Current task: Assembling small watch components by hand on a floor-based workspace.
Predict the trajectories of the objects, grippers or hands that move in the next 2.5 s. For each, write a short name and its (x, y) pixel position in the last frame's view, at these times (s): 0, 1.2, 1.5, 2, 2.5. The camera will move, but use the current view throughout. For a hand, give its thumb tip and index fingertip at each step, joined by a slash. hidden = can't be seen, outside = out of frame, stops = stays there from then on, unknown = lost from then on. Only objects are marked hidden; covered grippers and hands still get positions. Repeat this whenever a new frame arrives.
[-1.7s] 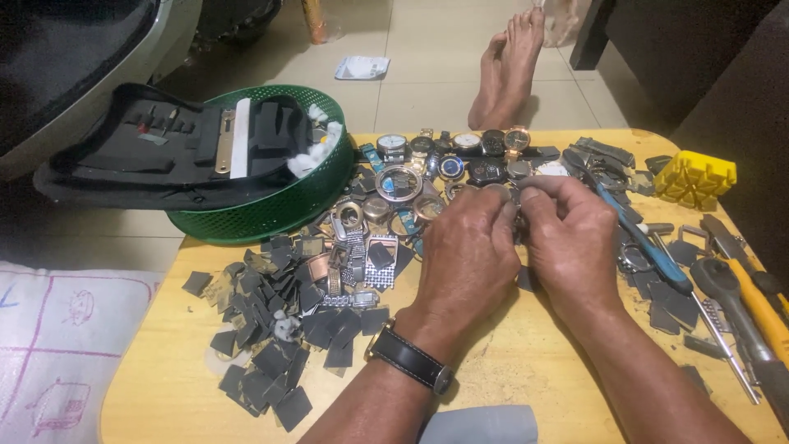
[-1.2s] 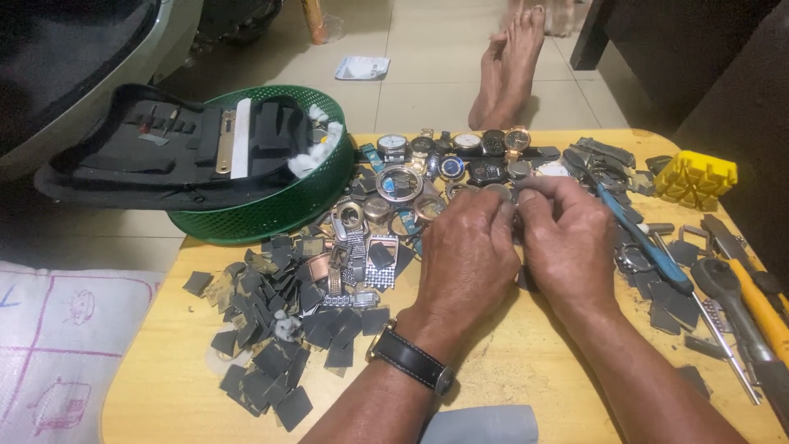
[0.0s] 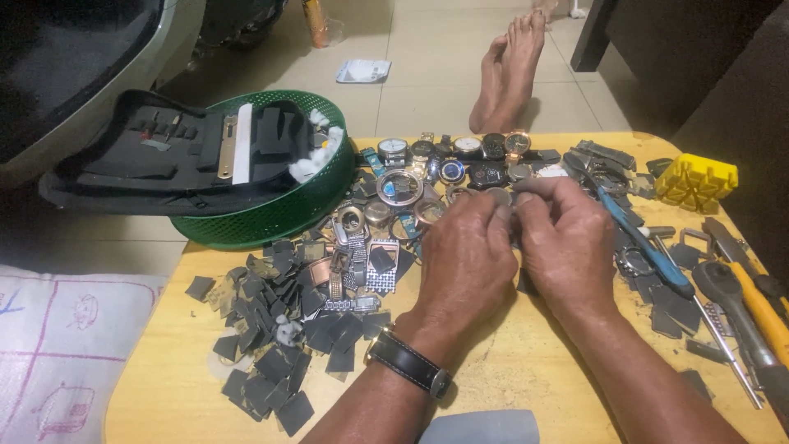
left hand: (496, 210)/(511, 216) (494, 210)/(517, 212) (495, 206)/(518, 210) (493, 188)/(510, 212) (488, 206)/(509, 215)

